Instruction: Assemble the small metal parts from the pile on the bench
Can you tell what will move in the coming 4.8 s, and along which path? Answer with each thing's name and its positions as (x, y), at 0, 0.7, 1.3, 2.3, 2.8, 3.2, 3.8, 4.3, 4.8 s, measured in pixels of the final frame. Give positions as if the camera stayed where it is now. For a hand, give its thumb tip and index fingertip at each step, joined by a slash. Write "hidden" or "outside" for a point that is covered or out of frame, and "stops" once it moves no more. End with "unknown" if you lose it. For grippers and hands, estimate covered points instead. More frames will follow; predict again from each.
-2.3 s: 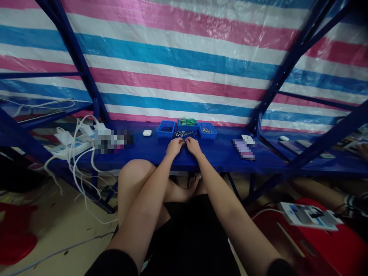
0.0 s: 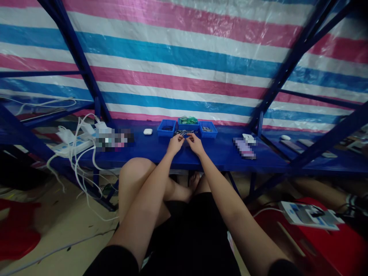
right hand: (187, 139)/(186, 135) (191, 137)/(189, 138) (190, 137)/(188, 138) (189, 137)/(187, 140) (191, 141)/(186, 140) (193, 139)/(189, 136) (202, 137)/(203, 130) (199, 131)/(197, 131) (203, 125)/(203, 124)

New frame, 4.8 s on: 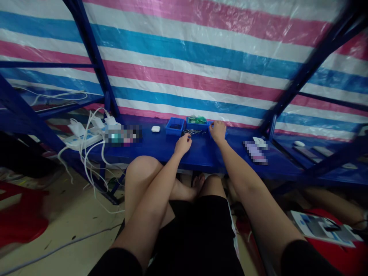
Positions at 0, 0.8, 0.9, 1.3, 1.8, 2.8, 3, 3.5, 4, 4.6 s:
left hand: (190, 140)/(192, 137) (190, 140)/(190, 137) (192, 140)/(193, 136) (194, 135)/(193, 131) (196, 135)/(193, 131) (198, 136)/(195, 130) (198, 136)/(196, 131) (197, 138)/(197, 134) (199, 133)/(197, 128) (184, 134)/(183, 133)
right hand: (212, 126)/(212, 125) (195, 136)/(200, 132) (195, 134)/(200, 131) (195, 133)/(199, 132) (195, 132)/(195, 132) (197, 131)/(196, 130) (197, 131)/(195, 130) (196, 133)/(193, 133) (201, 126)/(199, 122) (207, 128)/(202, 126)

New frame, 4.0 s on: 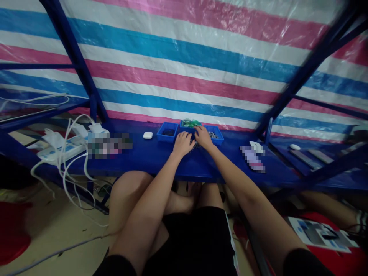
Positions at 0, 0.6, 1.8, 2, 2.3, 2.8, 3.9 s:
blue tray of silver parts: (214, 135) (214, 135) (217, 141) stops
blue tray of green parts: (190, 126) (192, 129) (193, 132) stops
left hand: (193, 141)/(192, 135) (178, 142)/(177, 139) (180, 145)/(180, 140) (180, 145)/(180, 140) (179, 145)/(180, 140) (180, 145)/(181, 140) (189, 149)/(192, 145)
right hand: (196, 132)/(193, 127) (202, 134)/(197, 131) (211, 149)/(209, 142) stops

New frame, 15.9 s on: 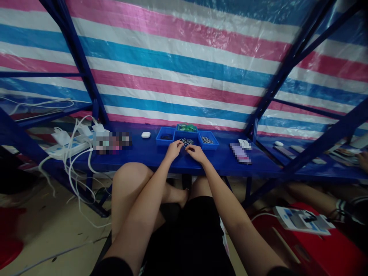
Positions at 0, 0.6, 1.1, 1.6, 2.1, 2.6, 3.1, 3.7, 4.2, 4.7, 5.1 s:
right hand: (189, 151)/(185, 151) (191, 151)/(184, 149) (193, 148)/(187, 141) (194, 147)/(187, 142) (189, 150)/(184, 149) (195, 141)/(201, 132) (187, 149)/(185, 143) (190, 146)/(187, 145) (188, 146)/(185, 139) (187, 144)/(186, 141) (187, 143)/(187, 142)

